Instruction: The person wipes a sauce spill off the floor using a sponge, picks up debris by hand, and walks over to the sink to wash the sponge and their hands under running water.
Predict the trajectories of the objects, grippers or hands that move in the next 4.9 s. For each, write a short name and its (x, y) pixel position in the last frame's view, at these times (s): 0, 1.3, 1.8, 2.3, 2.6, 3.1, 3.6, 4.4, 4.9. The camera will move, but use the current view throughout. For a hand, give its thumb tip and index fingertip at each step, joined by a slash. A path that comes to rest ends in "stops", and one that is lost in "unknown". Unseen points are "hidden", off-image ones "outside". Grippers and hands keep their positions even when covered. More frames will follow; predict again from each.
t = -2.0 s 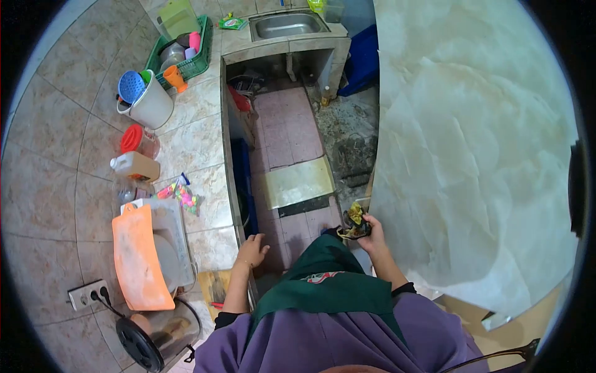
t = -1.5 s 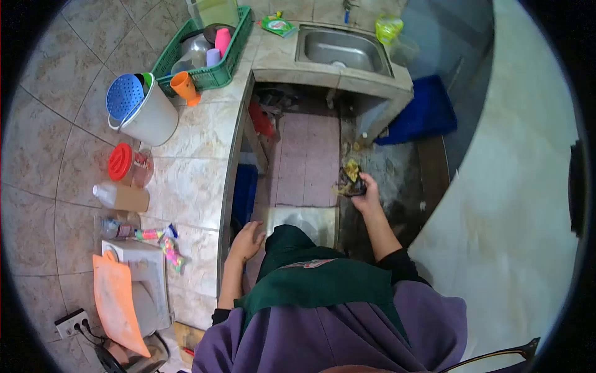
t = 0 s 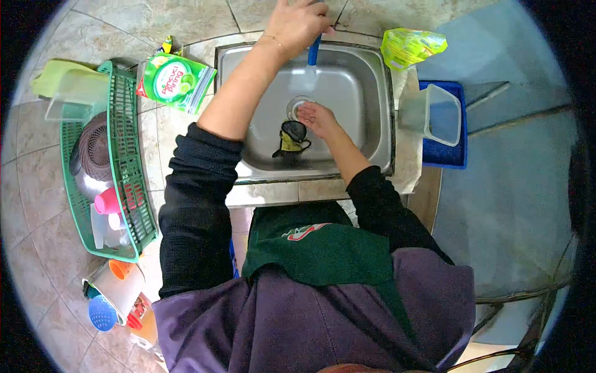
yellow and dark gray sponge cloth: (292, 138) (292, 138) (292, 138) (299, 141) (296, 129) (295, 133) (293, 127) (318, 115) (319, 112)
left hand: (327, 28)/(326, 19) (301, 113)/(307, 118) (311, 116)/(310, 112) (293, 143)/(282, 132) (291, 120)/(285, 119) (269, 128)/(262, 129) (275, 126)/(274, 123) (303, 96)/(305, 96) (309, 120)/(312, 116)
right hand: (307, 103)/(303, 103) (317, 129)/(307, 125) (304, 115)/(292, 113) (307, 138)/(308, 135) (299, 127)/(300, 127) (300, 137)/(301, 136) (304, 127)/(303, 135) (325, 121)/(324, 128) (325, 105)/(303, 104)

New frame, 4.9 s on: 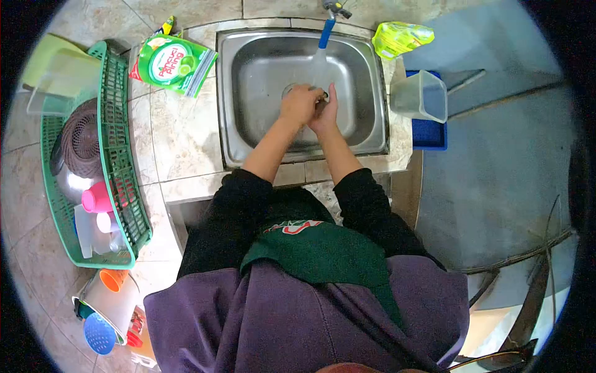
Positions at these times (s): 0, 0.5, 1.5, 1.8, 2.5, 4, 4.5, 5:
yellow and dark gray sponge cloth: (319, 96) (298, 98) (318, 101) (311, 101) (318, 111) (298, 104) (290, 106) (297, 102)
left hand: (317, 100)/(320, 97) (293, 107)/(293, 108) (304, 95)/(307, 96) (306, 103)/(302, 104) (312, 117)/(306, 112) (316, 114)/(316, 103) (286, 100)/(286, 94) (292, 95)/(305, 97)
right hand: (332, 86)/(311, 85) (317, 90)/(307, 86) (330, 108)/(325, 94) (328, 111)/(325, 95) (339, 124)/(330, 109) (306, 80)/(290, 86) (299, 98)/(298, 93) (300, 101)/(301, 98)

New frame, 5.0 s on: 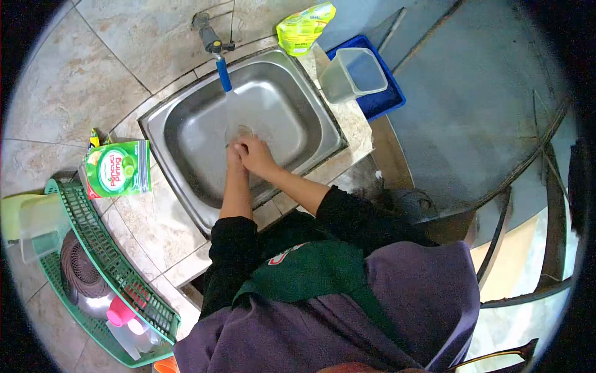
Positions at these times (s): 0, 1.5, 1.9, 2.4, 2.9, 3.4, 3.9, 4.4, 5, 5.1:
yellow and dark gray sponge cloth: (238, 145) (247, 152) (240, 160) (238, 163) (235, 153) (242, 158) (251, 161) (235, 145) (248, 136) (249, 133)
left hand: (233, 137)/(246, 132) (239, 143)/(246, 142) (213, 154)/(216, 151) (262, 151)/(262, 143) (256, 167)/(249, 152) (224, 161)/(228, 164) (219, 160)/(221, 159) (205, 164)/(200, 160) (229, 155)/(233, 151) (224, 151)/(231, 149)
right hand: (237, 148)/(237, 144) (246, 139)/(245, 139) (257, 154)/(250, 144) (259, 134)/(245, 147) (240, 130)/(235, 128) (242, 149)/(236, 144) (258, 147)/(258, 142) (252, 120)/(250, 124) (252, 108)/(250, 108) (258, 107)/(255, 109)

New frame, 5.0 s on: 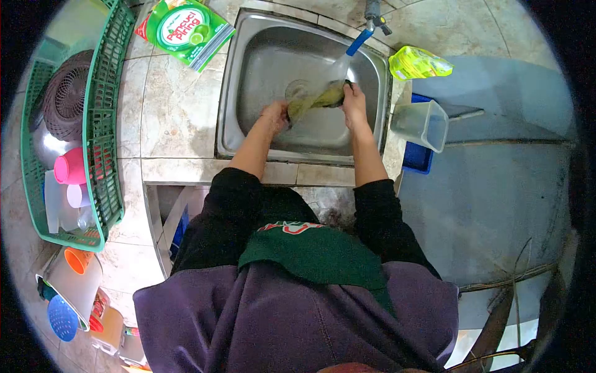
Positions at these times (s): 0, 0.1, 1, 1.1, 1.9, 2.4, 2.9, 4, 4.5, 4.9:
yellow and dark gray sponge cloth: (317, 100) (320, 99) (324, 96) (323, 95) (329, 90) (328, 89) (325, 95) (317, 100) (299, 97) (295, 107)
left hand: (284, 101)/(289, 101) (283, 96)/(289, 98) (292, 86)/(298, 92) (289, 85)/(293, 93) (293, 79)/(305, 79) (300, 98)/(305, 74) (285, 87)/(300, 91) (292, 91)/(305, 96) (318, 86)/(306, 85) (329, 102)/(317, 103)
right hand: (345, 84)/(341, 82) (352, 87)/(346, 85) (353, 91)/(350, 81) (352, 91)/(347, 82) (361, 92)/(358, 83) (357, 94)/(357, 81) (353, 97)/(354, 78) (343, 92)/(340, 78) (333, 93)/(323, 95) (325, 88)/(312, 84)

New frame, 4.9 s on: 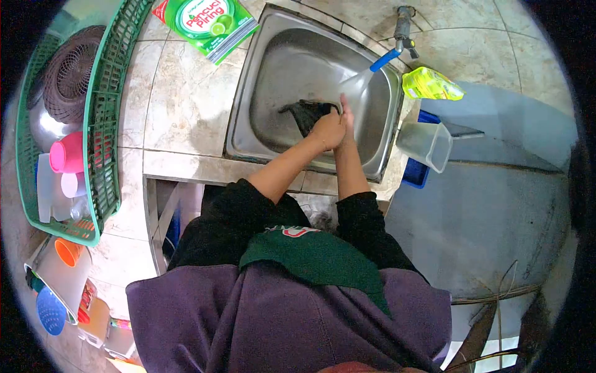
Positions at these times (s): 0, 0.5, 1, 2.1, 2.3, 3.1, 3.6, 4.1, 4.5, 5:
yellow and dark gray sponge cloth: (309, 114) (318, 116) (315, 115) (310, 112) (302, 113) (330, 108) (343, 107) (339, 107) (333, 112) (335, 112)
left hand: (346, 115)/(333, 113) (315, 94)/(311, 99) (315, 100)/(321, 106) (333, 116)/(340, 92) (333, 119)/(344, 96) (324, 146)/(328, 123) (319, 106)/(321, 98) (319, 111)/(321, 102) (321, 114)/(320, 109) (325, 114)/(328, 110)
right hand: (342, 98)/(328, 93) (324, 103)/(325, 100) (321, 93)/(320, 101) (325, 112)/(319, 107) (335, 105)/(326, 101) (357, 101)/(351, 94) (366, 103)/(362, 94) (361, 105)/(351, 97) (341, 108)/(345, 99) (344, 110)/(351, 100)

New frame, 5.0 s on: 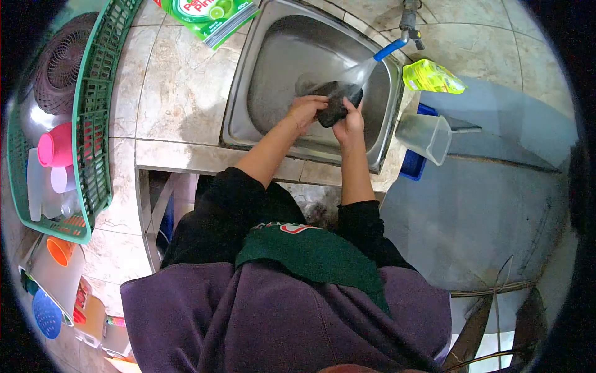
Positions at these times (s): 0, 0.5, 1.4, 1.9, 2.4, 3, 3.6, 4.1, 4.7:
yellow and dark gray sponge cloth: (336, 101) (338, 103) (335, 106) (339, 107) (335, 104) (328, 100) (322, 94) (319, 105) (315, 97)
left hand: (325, 102)/(328, 98) (328, 100)/(328, 99) (323, 102)/(327, 103) (312, 98)/(315, 98) (321, 95)/(331, 96) (320, 94)/(312, 78) (324, 108)/(304, 68) (320, 116)/(308, 75) (311, 107)/(295, 71)
right hand: (345, 99)/(353, 89) (345, 100)/(353, 91) (344, 105)/(351, 96) (351, 108)/(360, 100) (347, 102)/(347, 94) (350, 117)/(351, 106) (345, 96)/(337, 91) (332, 89)/(325, 87) (327, 97)/(326, 95)

